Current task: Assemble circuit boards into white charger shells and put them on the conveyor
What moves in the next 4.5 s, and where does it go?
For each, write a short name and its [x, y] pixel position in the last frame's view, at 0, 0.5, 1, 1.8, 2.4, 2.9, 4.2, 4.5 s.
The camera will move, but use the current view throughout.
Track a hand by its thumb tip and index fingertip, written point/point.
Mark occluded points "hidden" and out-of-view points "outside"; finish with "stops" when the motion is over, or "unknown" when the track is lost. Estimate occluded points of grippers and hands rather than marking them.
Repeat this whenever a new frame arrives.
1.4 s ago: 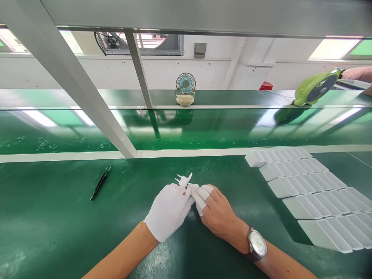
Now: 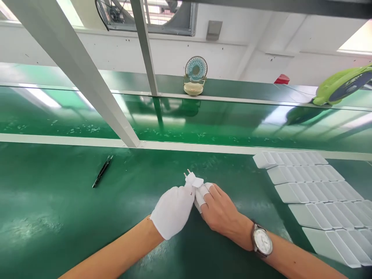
left hand: [183, 197]/[188, 195] [188, 195]/[187, 192] [191, 191]/[188, 192] [191, 192]/[192, 192] [191, 192]/[189, 193] [192, 195]/[193, 181] [190, 192]/[194, 177] [190, 191]/[193, 184]
right hand: [203, 200]/[203, 211] [203, 193]/[199, 186] [201, 191]/[196, 186] [199, 195]/[199, 190] [202, 195]/[194, 187] [201, 192]/[197, 179] [200, 195]/[192, 186] [201, 196]/[190, 187]

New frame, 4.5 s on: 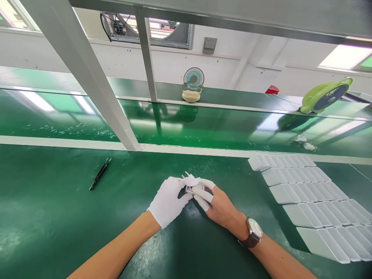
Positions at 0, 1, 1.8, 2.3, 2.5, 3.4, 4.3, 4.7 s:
white charger with plug cap: [194, 187] [202, 194] [192, 191] [199, 182] [201, 184] [197, 191] [198, 199] [194, 196]
left hand: [189, 192]/[192, 185] [192, 200]/[190, 178] [192, 201]/[189, 179] [190, 195]/[187, 175] [187, 192]/[188, 176] [176, 186]/[182, 173] [191, 199]/[186, 176] [190, 198]/[183, 175]
right hand: [199, 197]/[189, 187] [201, 191]/[197, 180] [200, 188]/[191, 189] [204, 188]/[199, 177] [204, 189]/[198, 178] [196, 189]/[187, 182] [201, 187]/[188, 188] [199, 188]/[187, 188]

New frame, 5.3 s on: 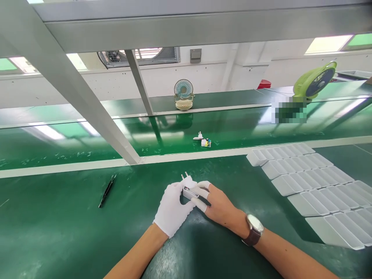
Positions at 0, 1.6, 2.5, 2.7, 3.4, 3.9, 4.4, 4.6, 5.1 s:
white charger with plug cap: [189, 190] [213, 139] stops
circuit board with plug cap: [204, 142] [174, 144] [227, 183] [226, 184] [226, 184] [226, 184] [219, 186] [216, 185] [210, 186]
white charger shell: [252, 159] [252, 159] [252, 159] [252, 159] [232, 149] [180, 173] [175, 179] [175, 180] [185, 178]
left hand: [190, 199]/[190, 187] [174, 146]/[165, 145] [226, 189]/[238, 180] [249, 164]/[250, 158] [242, 154]/[236, 155] [189, 175]/[186, 179] [184, 182]/[183, 182] [181, 181]/[172, 168] [190, 190]/[176, 164]
right hand: [194, 200]/[188, 191] [201, 200]/[197, 193] [196, 216]/[199, 215] [197, 216]/[200, 214] [198, 216]/[200, 216] [203, 211]/[202, 207] [216, 198]/[210, 176] [213, 197]/[210, 174] [217, 192]/[208, 173]

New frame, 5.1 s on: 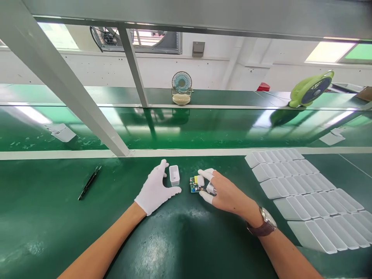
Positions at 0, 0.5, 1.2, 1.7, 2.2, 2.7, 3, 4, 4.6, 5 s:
circuit board with plug cap: [198, 184] [194, 189] [194, 187] [192, 190] [189, 188] [186, 190] [185, 191] [185, 192] [190, 193] [189, 194]
white charger shell: [174, 175] [175, 183] [176, 185] [176, 185] [178, 187] [177, 190] [176, 192] [177, 191] [179, 193] [184, 194]
left hand: [177, 188]/[166, 160] [175, 194]/[175, 178] [175, 195]/[175, 175] [175, 195]/[175, 174] [176, 197]/[178, 174] [176, 199]/[180, 177] [176, 199]/[176, 191] [176, 199]/[180, 189] [182, 202]/[174, 198] [186, 213]/[184, 193]
right hand: [204, 192]/[198, 172] [200, 196]/[194, 183] [199, 195]/[191, 185] [200, 198]/[193, 177] [198, 198]/[193, 181] [196, 202]/[189, 186] [196, 201]/[188, 187] [195, 201]/[187, 188] [188, 204]/[189, 179] [188, 203]/[189, 181]

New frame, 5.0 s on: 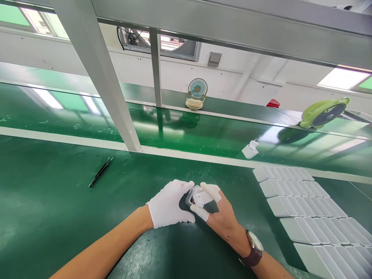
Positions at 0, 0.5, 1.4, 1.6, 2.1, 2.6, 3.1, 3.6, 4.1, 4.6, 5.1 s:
circuit board with plug cap: [199, 197] [192, 191] [190, 188] [189, 187] [189, 186] [189, 185] [190, 183] [190, 184] [189, 184] [191, 188] [191, 185]
white charger shell: [191, 197] [193, 192] [195, 194] [196, 194] stops
left hand: [193, 216]/[193, 196] [184, 202]/[192, 185] [189, 205]/[175, 207] [192, 206]/[191, 201] [189, 203]/[189, 203] [192, 202]/[190, 203] [192, 199]/[190, 200] [190, 198]/[190, 200] [185, 199]/[188, 200] [184, 201]/[186, 205] [187, 194]/[188, 193]
right hand: [197, 206]/[201, 184] [202, 201]/[201, 180] [197, 203]/[197, 188] [199, 202]/[196, 192] [200, 208]/[198, 210] [208, 204]/[204, 210] [208, 204]/[205, 213] [206, 204]/[201, 211] [201, 205]/[202, 217] [199, 208]/[198, 212] [205, 203]/[200, 207]

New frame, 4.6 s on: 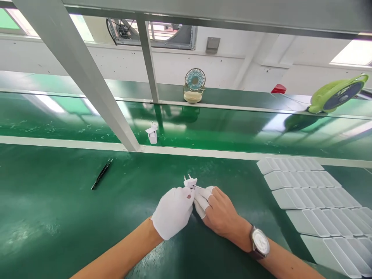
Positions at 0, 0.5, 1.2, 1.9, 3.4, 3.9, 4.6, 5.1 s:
white charger shell: [198, 191] [197, 190] [197, 189] [198, 191] [196, 195] [195, 195] [198, 199] [195, 190]
left hand: [185, 199]/[188, 202] [188, 192]/[189, 191] [186, 196]/[189, 198] [189, 195]/[197, 192] [197, 208]/[198, 189] [195, 205]/[193, 183] [199, 210]/[201, 194] [190, 195]/[196, 176]
right hand: [200, 205]/[200, 210] [206, 201]/[201, 204] [205, 200]/[206, 212] [201, 196]/[201, 184] [200, 189]/[191, 194] [199, 192]/[192, 201] [199, 190]/[191, 194] [199, 197]/[196, 184]

